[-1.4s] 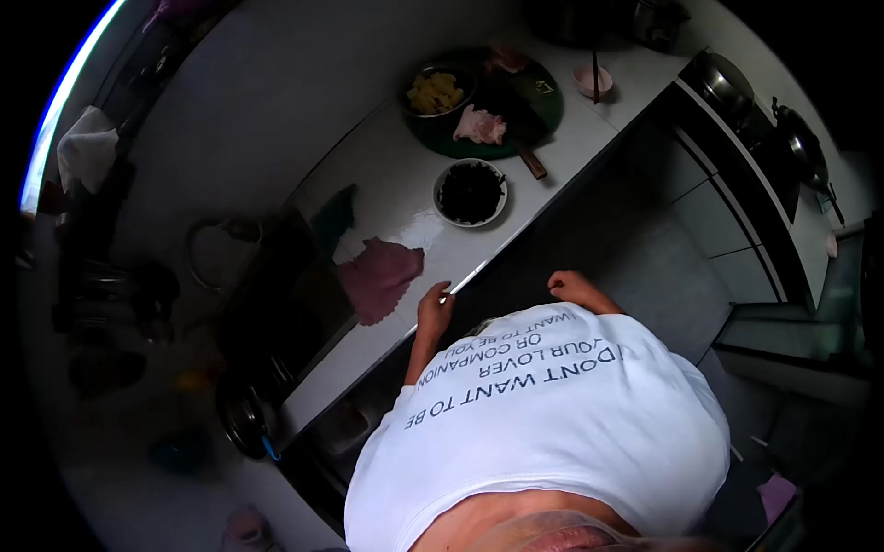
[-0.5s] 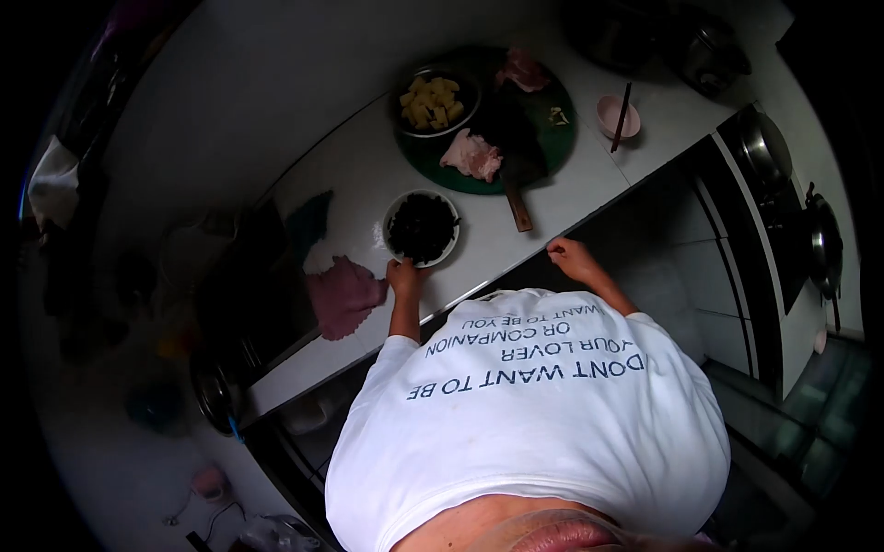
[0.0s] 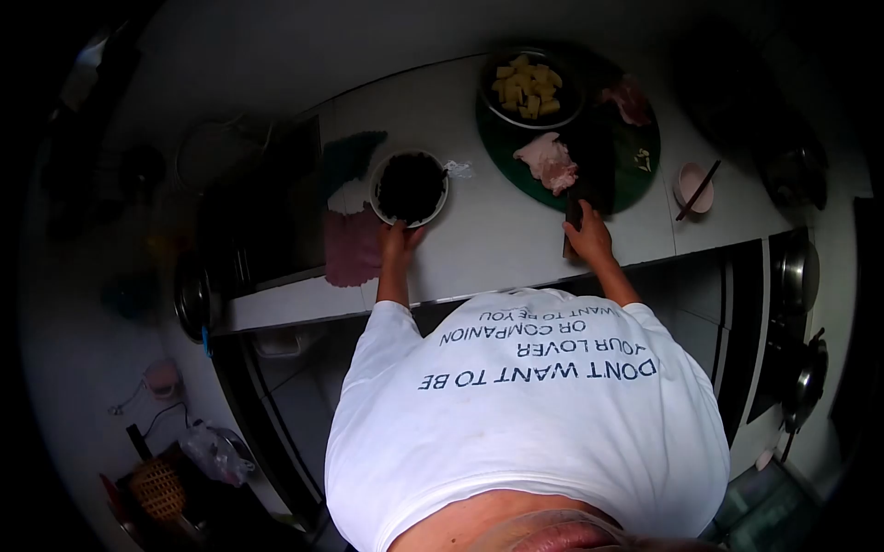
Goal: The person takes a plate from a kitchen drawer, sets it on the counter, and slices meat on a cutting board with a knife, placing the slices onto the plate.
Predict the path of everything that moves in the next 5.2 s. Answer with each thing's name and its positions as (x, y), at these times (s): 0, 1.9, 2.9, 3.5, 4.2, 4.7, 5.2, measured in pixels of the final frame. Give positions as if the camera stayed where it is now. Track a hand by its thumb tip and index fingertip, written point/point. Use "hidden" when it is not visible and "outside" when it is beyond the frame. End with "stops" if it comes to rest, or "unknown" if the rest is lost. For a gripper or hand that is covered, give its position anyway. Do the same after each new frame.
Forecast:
cleaver with wooden handle: (586, 179) (636, 192) (611, 168) stops
left hand: (402, 218)/(400, 210) (489, 127)/(487, 123) (435, 296)/(440, 286) (454, 297)/(461, 283) (463, 293)/(469, 280) (472, 289)/(479, 275) (484, 294)/(483, 282)
right hand: (562, 225)/(582, 198) (643, 227)/(646, 204) (642, 228)/(638, 218) (609, 329)/(606, 319) (594, 357)/(591, 347) (552, 336)/(548, 326) (561, 343)/(559, 335)

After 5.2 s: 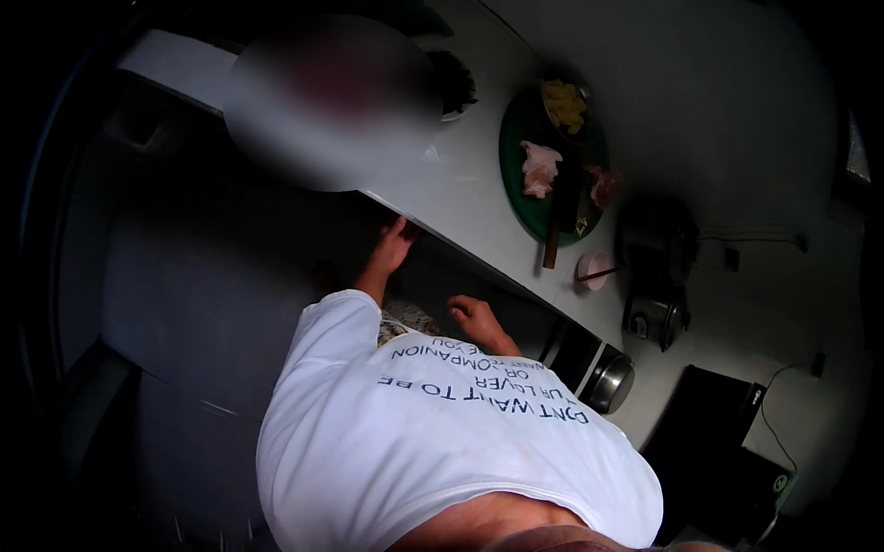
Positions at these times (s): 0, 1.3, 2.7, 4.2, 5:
white floral plate: hidden hidden (476, 255) (471, 178) (467, 162)
left hand: (398, 219)/(402, 209) (361, 295)/(365, 300) (387, 247)/(376, 242) (406, 106)/(404, 115) (485, 145)/(493, 138)
right hand: (453, 312)/(450, 304) (351, 182)/(342, 190) (487, 296)/(481, 283) (502, 202)/(496, 189) (544, 219)/(561, 214)

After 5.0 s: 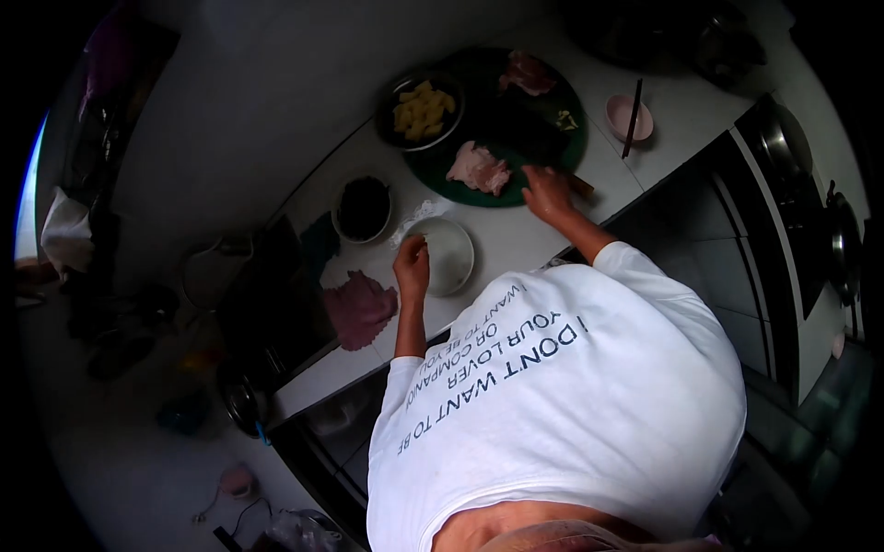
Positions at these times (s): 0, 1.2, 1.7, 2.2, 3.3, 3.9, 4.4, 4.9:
cleaver with wooden handle: (544, 155) (580, 124) (575, 125) (563, 132) (547, 161) (543, 168) (490, 163) (535, 168)
pale fatty pork piece: (478, 168) (498, 173) (495, 173) (500, 168) (507, 158) (499, 151) (490, 159) (509, 168)
left hand: (424, 246)/(421, 235) (503, 163)/(491, 149) (488, 164)/(474, 166) (481, 173)/(470, 176) (513, 178)/(500, 173) (506, 172)/(497, 169) (503, 175)/(492, 169) (502, 176)/(490, 170)
right hand: (523, 195)/(524, 171) (621, 164)/(607, 153) (616, 159)/(602, 152) (606, 162)/(587, 154) (590, 171)/(564, 160) (581, 176)/(569, 167) (522, 163)/(512, 161) (577, 167)/(567, 164)

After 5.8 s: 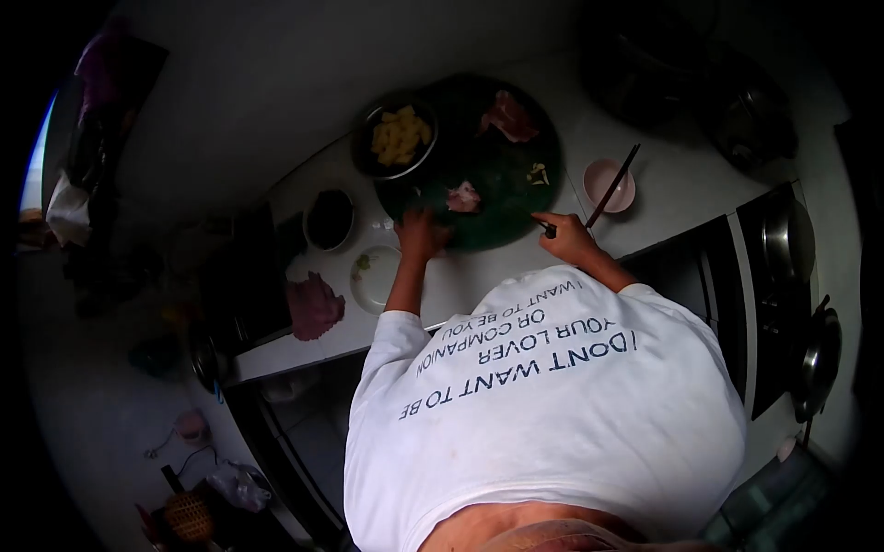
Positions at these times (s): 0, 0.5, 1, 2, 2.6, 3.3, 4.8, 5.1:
cleaver with wooden handle: (511, 210) (542, 189) (528, 187) (516, 208) (529, 197) (510, 200) (516, 179) (514, 198)
pale fatty pork piece: (437, 240) (420, 233) stops
small pale pork piece: (463, 197) (443, 188) (444, 182) (473, 196) (476, 193) (470, 207) (471, 214) (471, 214)
left hand: (444, 224)/(435, 205) (448, 189)/(452, 184) (446, 187)/(444, 175) (471, 208)/(471, 199) (487, 204)/(480, 188) (475, 204)/(476, 195) (465, 187)/(462, 185) (467, 184)/(471, 180)
right hand: (544, 236)/(535, 216) (564, 240)/(560, 234) (555, 237)/(555, 238) (555, 238)/(549, 227) (564, 238)/(565, 236) (564, 222)/(557, 215) (544, 215)/(542, 210) (546, 225)/(542, 214)

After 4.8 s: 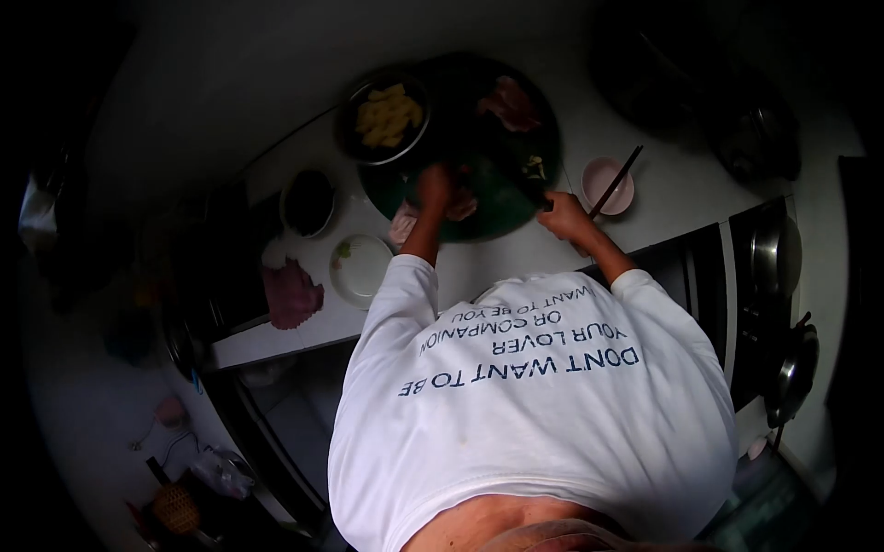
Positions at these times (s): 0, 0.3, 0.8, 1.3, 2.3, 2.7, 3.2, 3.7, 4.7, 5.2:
cleaver with wooden handle: (514, 175) (509, 194) (496, 179) (483, 195) (502, 187) (493, 205) (507, 206) (503, 212) (494, 238) (443, 203)
small pale pork piece: (461, 207) (461, 207) (461, 207) (461, 207) (461, 207) (459, 201) (454, 188) (452, 205) (460, 204) (444, 195)
left hand: (456, 177)/(452, 174) (459, 174)/(462, 169) (457, 171)/(462, 167) (456, 181)/(454, 177) (440, 183)/(435, 167) (455, 197)/(451, 195) (444, 193)/(438, 179) (452, 202)/(443, 193) (466, 210)/(456, 208) (450, 198)/(447, 186)
right hand: (541, 217)/(538, 209) (541, 226)/(537, 213) (537, 209)/(537, 205) (510, 217)/(510, 203) (518, 232)/(520, 232) (522, 252)/(522, 246) (527, 249)/(526, 244) (527, 260)/(528, 255) (520, 270)/(520, 258) (482, 228)/(482, 219)

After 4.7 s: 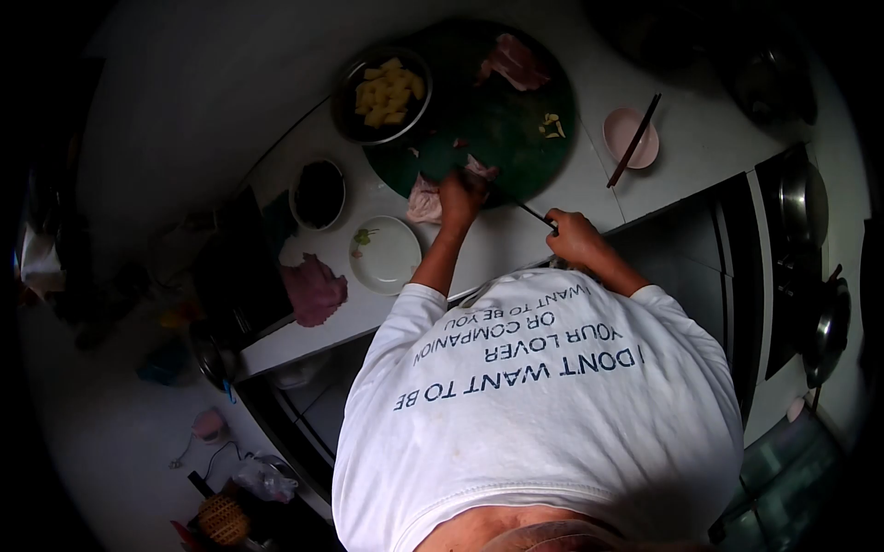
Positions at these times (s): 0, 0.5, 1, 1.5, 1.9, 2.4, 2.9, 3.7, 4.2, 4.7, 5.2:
cleaver with wooden handle: (519, 204) (460, 173) (511, 183) (498, 175) (515, 176) (542, 168) (539, 170) (525, 175) (525, 179) (486, 169) (481, 157)
small pale pork piece: (478, 172) (459, 165) (472, 172) (464, 195) (465, 187) stops
left hand: (485, 178)/(474, 177) (467, 167)/(461, 154) (467, 178)/(462, 172) (459, 196)/(454, 185) (458, 190)/(455, 179) (471, 151)/(466, 148) (465, 148)/(459, 152) (476, 160)/(468, 148) (473, 167)/(462, 158) (456, 155)/(455, 148) (466, 163)/(457, 150)
right hand: (551, 236)/(550, 223) (505, 194)/(504, 185) (557, 204)/(554, 194) (543, 201)/(540, 188) (549, 206)/(542, 188) (575, 216)/(573, 208) (572, 215)/(571, 208) (560, 215)/(557, 206) (556, 215)/(552, 206) (537, 198)/(531, 184) (535, 179)/(530, 169)

